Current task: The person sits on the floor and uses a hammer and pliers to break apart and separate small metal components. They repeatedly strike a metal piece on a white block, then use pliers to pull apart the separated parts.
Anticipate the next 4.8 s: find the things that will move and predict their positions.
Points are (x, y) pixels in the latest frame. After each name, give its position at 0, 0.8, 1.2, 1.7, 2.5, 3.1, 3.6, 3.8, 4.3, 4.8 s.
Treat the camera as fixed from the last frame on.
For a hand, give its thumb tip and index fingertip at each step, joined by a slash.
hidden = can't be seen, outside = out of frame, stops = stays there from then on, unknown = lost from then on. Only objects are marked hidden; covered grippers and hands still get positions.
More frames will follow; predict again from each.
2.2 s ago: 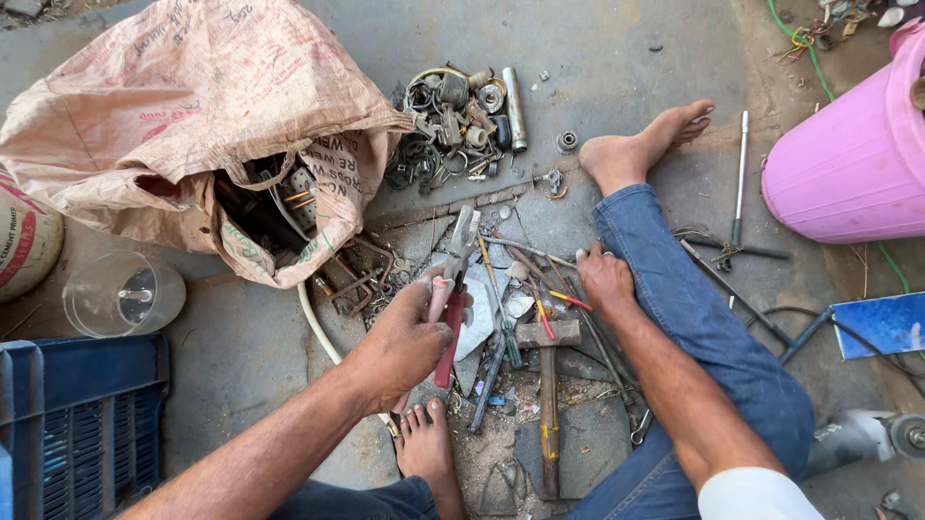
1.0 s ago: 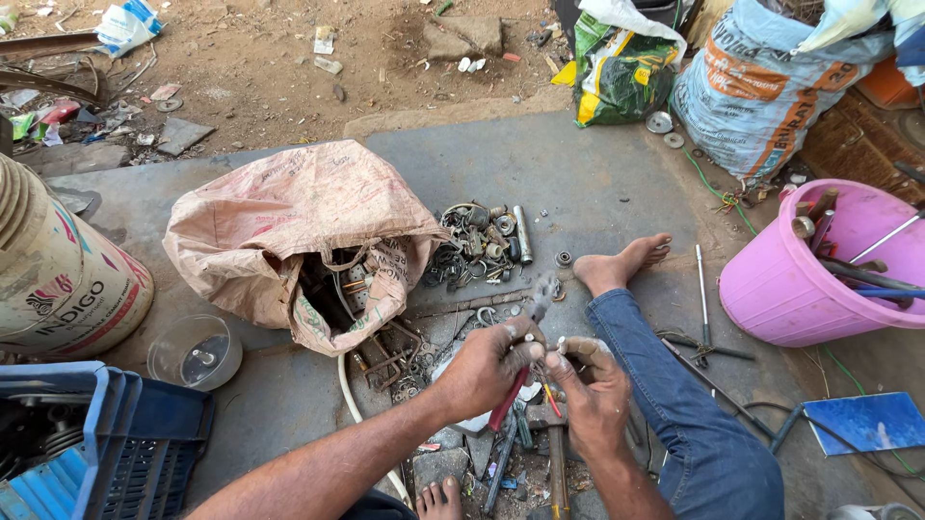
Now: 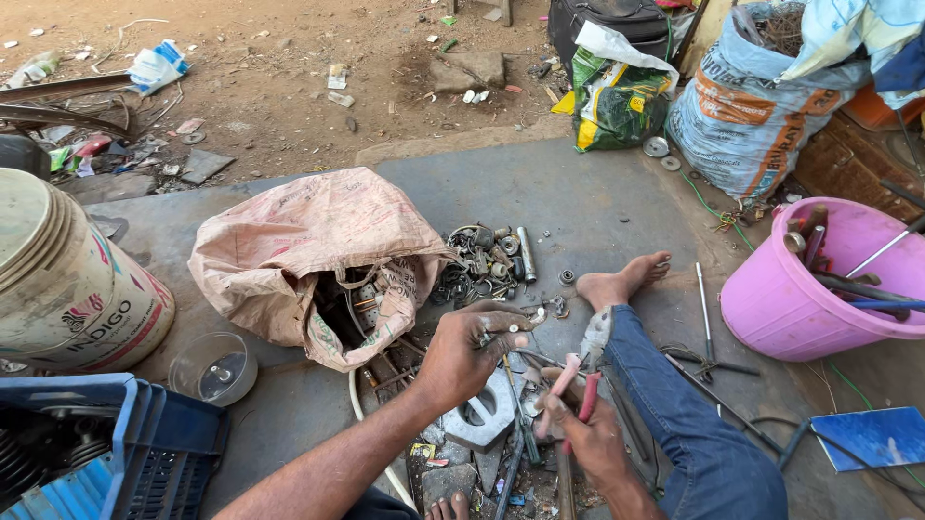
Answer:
red-handled pliers: (582, 370) (563, 372) (561, 367) (556, 369) (579, 371) (580, 375) (575, 382) (574, 384) (572, 378) (555, 408)
short bent grey metal piece: (515, 328) (525, 336) (526, 340) (525, 345) (534, 375) (538, 368) (535, 370) (531, 367) (523, 349) (529, 382)
left hand: (525, 342)/(529, 322) (523, 355)/(523, 337) (521, 360)/(525, 341) (518, 365)/(517, 348) (532, 367)/(537, 379) (547, 382)/(555, 410) (544, 381)/(550, 397) (546, 377)/(539, 394) (528, 356)/(527, 354) (549, 411)/(522, 401)
right hand: (550, 399)/(542, 384) (571, 407)/(598, 344) (575, 402)/(602, 345) (572, 397)/(592, 360) (598, 365)/(611, 341) (606, 370)/(613, 344) (593, 381)/(598, 358) (590, 383)/(598, 361) (589, 402)/(602, 370) (568, 430)/(576, 391)

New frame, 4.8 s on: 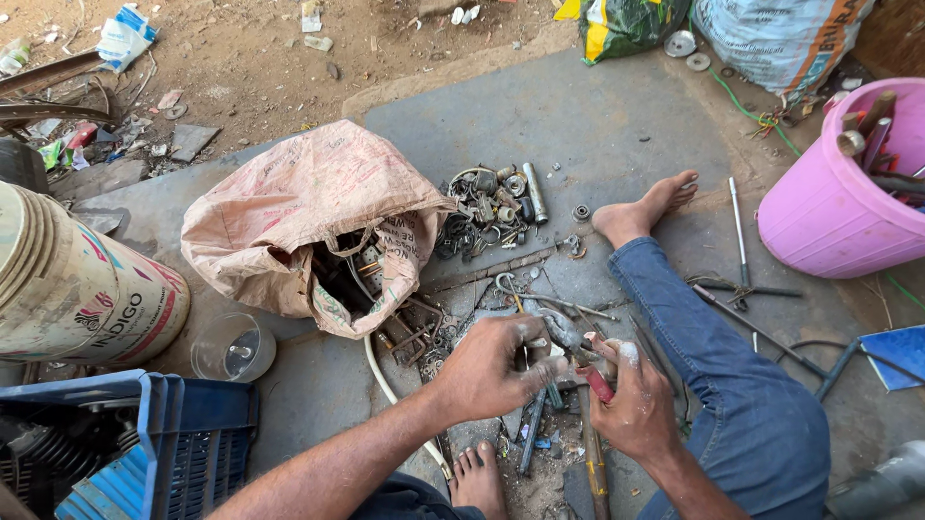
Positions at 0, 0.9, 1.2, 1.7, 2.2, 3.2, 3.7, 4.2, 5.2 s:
red-handled pliers: (581, 357) (557, 371) (557, 374) (561, 386) (549, 382) (554, 385) (551, 382) (536, 348) (486, 288)
short bent grey metal piece: (541, 339) (525, 343) (524, 346) (525, 353) (517, 346) (518, 319) (525, 319) (520, 289) hidden
left hand: (564, 369)/(535, 359) (535, 359)/(528, 343) (552, 361)/(526, 345) (551, 371)/(533, 356) (542, 357)/(515, 352) (526, 336)/(525, 316) (519, 344)/(532, 313) (518, 352)/(501, 287) (497, 292)/(494, 323)
right hand: (596, 378)/(603, 338) (565, 397)/(566, 364) (563, 402)/(562, 366) (564, 425)/(555, 390) (550, 429)/(541, 401) (552, 427)/(531, 412) (549, 430)/(538, 418) (530, 394)/(537, 382) (525, 362)/(523, 332)

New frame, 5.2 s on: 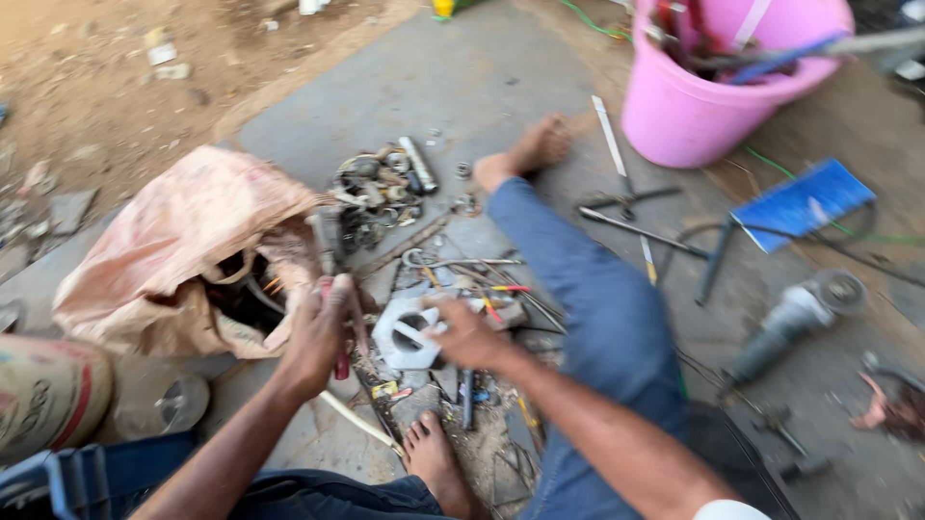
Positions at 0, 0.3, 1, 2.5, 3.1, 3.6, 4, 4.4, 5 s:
red-handled pliers: (332, 282) (321, 277) (315, 270) (369, 325) (344, 332) (358, 376) (369, 374) (376, 377) (384, 374)
wooden-handled hammer: (520, 387) (520, 387) (520, 387) (520, 387) (520, 387) (520, 387) (520, 387) (520, 387) (517, 346)
short bent grey metal piece: hidden hidden (308, 216) hidden (384, 320) (397, 354) (402, 354) (405, 357) (411, 354)
left hand: (342, 282)/(356, 310) (363, 303)/(342, 296) (353, 298)/(338, 294) (373, 320)/(359, 287) (341, 337)/(333, 306) (366, 379)/(354, 355) (374, 374)/(362, 353) (381, 376)/(368, 355) (389, 377)/(375, 354)
right hand: (425, 332)/(419, 305) (525, 282)/(511, 275) (508, 303)/(508, 293) (646, 259)/(630, 241) (464, 274)/(451, 257) (473, 291)/(467, 281) (490, 302)/(481, 293) (497, 314)/(493, 304) (512, 350)/(519, 353)

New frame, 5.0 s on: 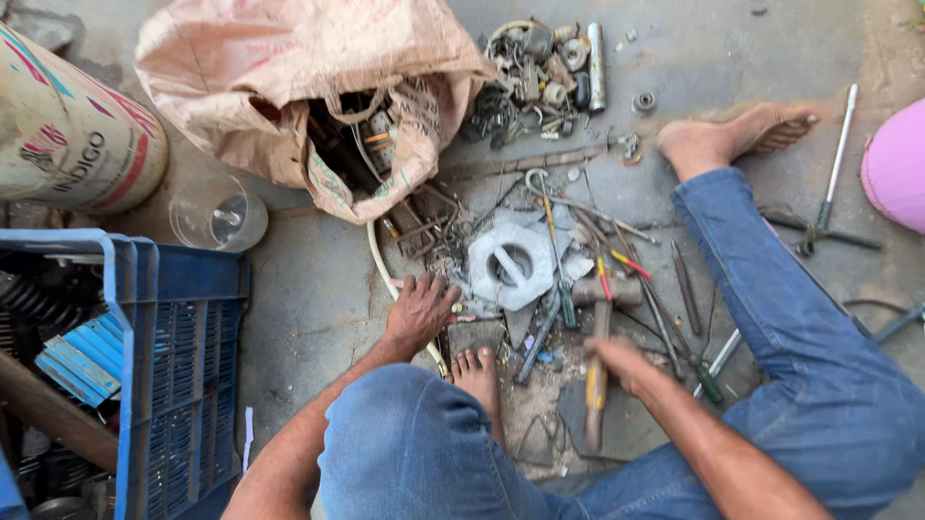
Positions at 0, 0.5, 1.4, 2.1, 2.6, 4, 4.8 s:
red-handled pliers: (451, 316) (460, 313) hidden hidden (469, 319) hidden (476, 340)
wooden-handled hammer: (600, 350) (618, 404) (547, 318) (547, 318) (559, 323) (546, 330) (618, 325)
short bent grey metal piece: (488, 309) hidden hidden hidden (509, 310) hidden (510, 319)
left hand: (455, 321)/(449, 290) (461, 323)/(456, 294) (461, 316)/(458, 298) (465, 326)/(459, 299) (465, 327)/(459, 304) (472, 326)/(466, 301) (476, 347)/(465, 319)
right hand: (585, 345)/(590, 350) (601, 404)/(602, 407) (558, 345)/(569, 339) (560, 348)/(566, 342) (569, 353)/(579, 350) (569, 363)/(581, 348) (602, 327)/(603, 329)

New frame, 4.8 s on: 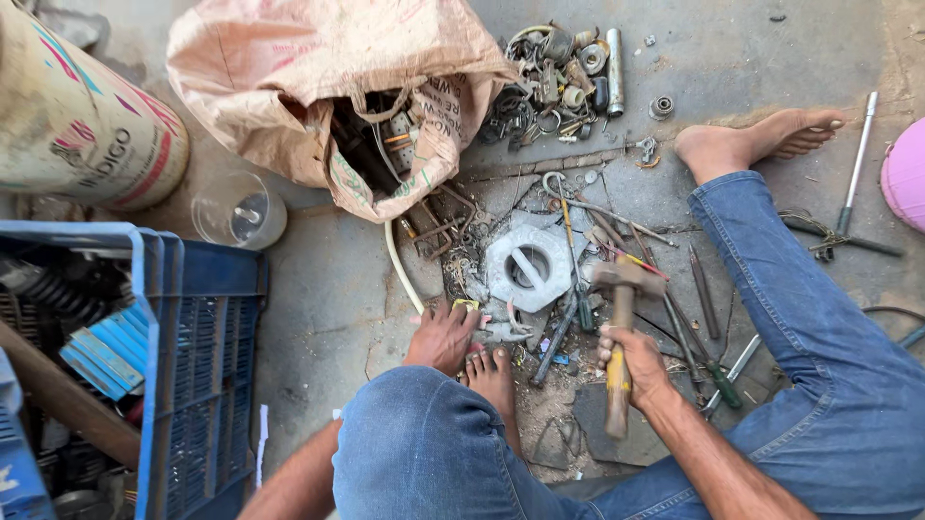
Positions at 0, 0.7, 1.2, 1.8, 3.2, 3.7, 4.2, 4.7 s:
red-handled pliers: (480, 339) (500, 361) (485, 349) (495, 361) (493, 344) (488, 342) (486, 340) (477, 340)
wooden-handled hammer: (622, 326) (628, 333) (628, 333) (628, 333) (635, 340) (587, 319) (582, 324) (577, 318)
short bent grey metal piece: (515, 319) (535, 363) (560, 319) (530, 323) (529, 310) (525, 312) stops
left hand: (480, 347)/(469, 319) (493, 363)/(500, 333) (479, 368)/(493, 349) (485, 373)/(503, 357) (487, 355)/(478, 329) (484, 346)/(480, 329) (480, 340)/(480, 333) (471, 349)/(483, 332)
right hand: (604, 329)/(605, 331) (562, 355)/(538, 350) (566, 342)/(564, 330) (529, 341)/(539, 337) (611, 349)/(620, 353) (581, 332)/(598, 335) stops

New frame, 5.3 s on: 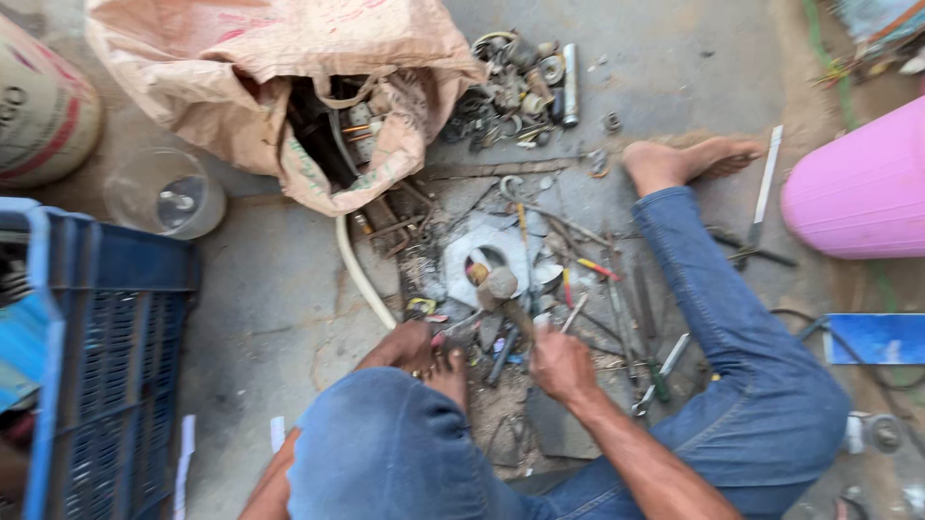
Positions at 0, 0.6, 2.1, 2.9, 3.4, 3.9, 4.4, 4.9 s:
red-handled pliers: (441, 337) (438, 340) (429, 348) (408, 354) (430, 357) (437, 349) (434, 341) (441, 337)
wooden-handled hammer: (525, 325) (549, 325) (604, 338) (604, 338) (604, 338) (604, 338) (598, 337) (580, 326)
short bent grey metal piece: (474, 315) (480, 306) (477, 326) (467, 329) (479, 316) (474, 307) (460, 284) (468, 287)
left hand: (435, 355)/(434, 346) (446, 360)/(434, 356) (425, 356)/(424, 347) (393, 361)/(399, 354) (438, 378)/(445, 362) (456, 359)/(448, 364) (456, 349)/(443, 353) (457, 353)/(442, 352)
right hand: (537, 343)/(543, 332) (538, 345)/(554, 337) (558, 327)/(589, 298) (495, 325)/(468, 308) (500, 322)/(488, 319) (509, 318)/(508, 299) (584, 345)/(607, 343) (558, 337)/(578, 341)

